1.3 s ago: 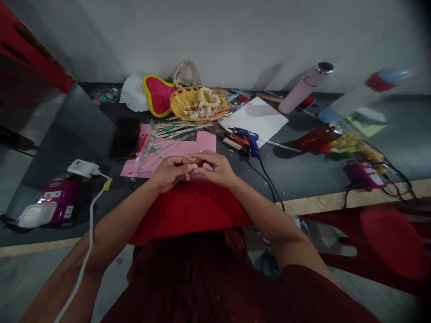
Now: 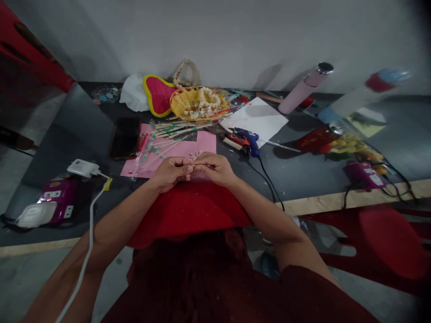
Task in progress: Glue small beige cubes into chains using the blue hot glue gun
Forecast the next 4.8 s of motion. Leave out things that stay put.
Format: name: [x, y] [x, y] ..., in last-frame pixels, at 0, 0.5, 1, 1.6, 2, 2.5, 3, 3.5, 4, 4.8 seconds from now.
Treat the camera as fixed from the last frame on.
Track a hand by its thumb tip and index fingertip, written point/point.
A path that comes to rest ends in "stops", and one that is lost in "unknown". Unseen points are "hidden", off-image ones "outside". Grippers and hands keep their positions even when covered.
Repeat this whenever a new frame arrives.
left hand: [197, 168]/[191, 170] [195, 164]/[195, 163] [195, 165]/[194, 163] [195, 167]/[192, 166] [194, 166]/[196, 163] [195, 167]/[196, 165] [195, 163]/[192, 162] [196, 165]/[194, 164] stops
right hand: [195, 169]/[190, 165] [196, 167]/[192, 161] [196, 166]/[191, 160] [194, 169]/[191, 162] [195, 170]/[189, 161] [194, 169]/[190, 164] [194, 171]/[190, 154] [193, 170]/[189, 159] [193, 168]/[189, 162] [193, 167]/[189, 163]

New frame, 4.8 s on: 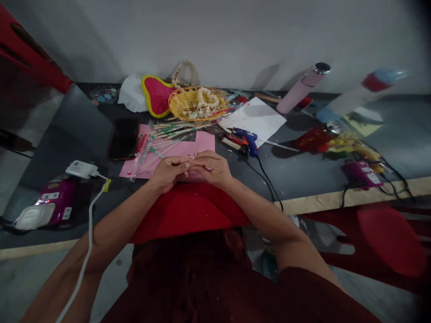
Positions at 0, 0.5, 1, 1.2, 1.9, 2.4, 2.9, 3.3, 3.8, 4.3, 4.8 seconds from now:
short chain of beige cubes: [189, 165] [191, 165] [191, 166] [192, 165] [194, 165] [193, 164] [193, 163] [198, 155] [177, 118] [202, 96] hidden
left hand: [194, 165]/[192, 167] [193, 163]/[189, 168] [193, 166]/[191, 170] [193, 165]/[192, 169] [195, 165]/[195, 165] [195, 165]/[194, 164] [194, 163]/[192, 166] [187, 154]/[185, 162] [180, 153]/[180, 159] [180, 155]/[181, 157] [175, 143]/[187, 153]
right hand: [192, 167]/[187, 163] [193, 169]/[188, 161] [192, 169]/[189, 165] [192, 170]/[189, 164] [193, 168]/[189, 163] [195, 167]/[189, 162] [194, 167]/[190, 163] [199, 159]/[198, 155] [180, 123]/[176, 118] [206, 101]/[201, 102] [216, 158]/[222, 171]

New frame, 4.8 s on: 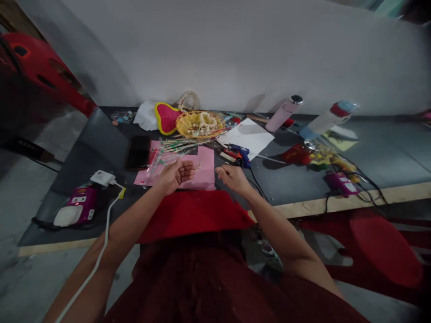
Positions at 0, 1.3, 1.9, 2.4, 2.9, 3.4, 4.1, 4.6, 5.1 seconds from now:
left hand: [183, 156]/[192, 164] [171, 165]/[198, 169] [185, 179]/[200, 173] [197, 191]/[203, 177] [185, 167]/[189, 161] [188, 173]/[189, 174] [186, 171]/[189, 171] [182, 171]/[186, 170] [186, 173]/[187, 173]
right hand: [216, 168]/[221, 179] [211, 160]/[212, 172] [205, 172]/[202, 174] [203, 171]/[200, 174] [214, 155]/[212, 155] [201, 169]/[194, 168] [201, 174]/[198, 170] [217, 165]/[210, 168] [206, 165]/[209, 167]

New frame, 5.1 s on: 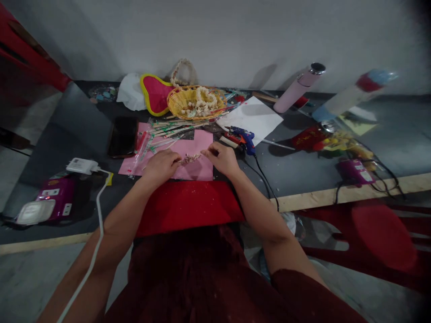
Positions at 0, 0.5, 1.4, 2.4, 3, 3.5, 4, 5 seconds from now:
blue hot glue gun: [246, 137] [246, 137] [243, 133] [222, 138] [211, 144] [210, 145] [210, 144] hidden
small beige cube: [182, 161] [174, 146] stops
left hand: [179, 161]/[181, 161] [176, 149]/[178, 150] [181, 148]/[177, 149] [180, 149]/[178, 145] [178, 148]/[176, 144] stops
right hand: [203, 151]/[206, 154] [203, 152]/[204, 154] [235, 135]/[238, 136] [216, 147]/[216, 144] [211, 153]/[209, 155] stops

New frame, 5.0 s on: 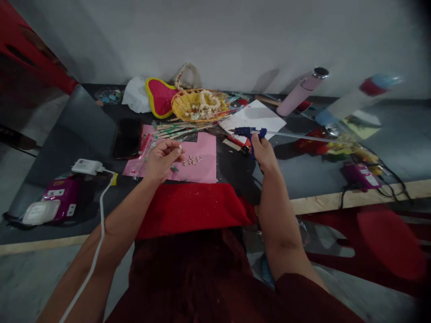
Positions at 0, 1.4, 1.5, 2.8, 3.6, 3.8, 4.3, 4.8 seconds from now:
small beige cube: [181, 148] [181, 149] [181, 148] [188, 153] [183, 148] [180, 146] [183, 148] [185, 150]
left hand: [182, 149]/[179, 146] [183, 151]/[181, 146] [183, 150]/[180, 146] [191, 156]/[189, 152] [185, 151]/[182, 147] [181, 149]/[179, 145] [184, 151]/[182, 147] [187, 153]/[185, 149]

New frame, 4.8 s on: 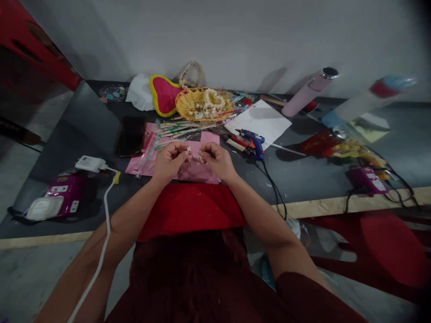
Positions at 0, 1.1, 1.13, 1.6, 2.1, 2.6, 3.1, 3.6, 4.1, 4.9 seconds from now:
blue hot glue gun: [255, 141] [255, 141] [255, 141] [255, 141] [255, 141] [255, 141] [252, 136] [254, 139] [230, 139] [221, 145]
small beige cube: [189, 149] [194, 155] [194, 155] [194, 154] [193, 152] [194, 157] [183, 145] [185, 147] stops
small beige cube: [200, 153] [196, 156] [196, 156] [196, 154] [196, 152] [195, 158] [184, 145] [186, 147] stops
left hand: [190, 152]/[188, 148] [193, 159]/[194, 154] [193, 159]/[194, 154] [193, 158]/[194, 154] [194, 154]/[195, 149] [196, 158]/[196, 160] [182, 144]/[182, 146] [184, 146]/[185, 148] [185, 146]/[186, 147] [188, 149]/[188, 149]
right hand: [201, 152]/[199, 151] [196, 155]/[198, 156] [196, 155]/[198, 156] [194, 157]/[195, 154] [198, 156]/[198, 155] [197, 160]/[192, 158] [248, 137]/[250, 132] [256, 142]/[259, 150] [230, 148]/[229, 144] [222, 153]/[221, 152]

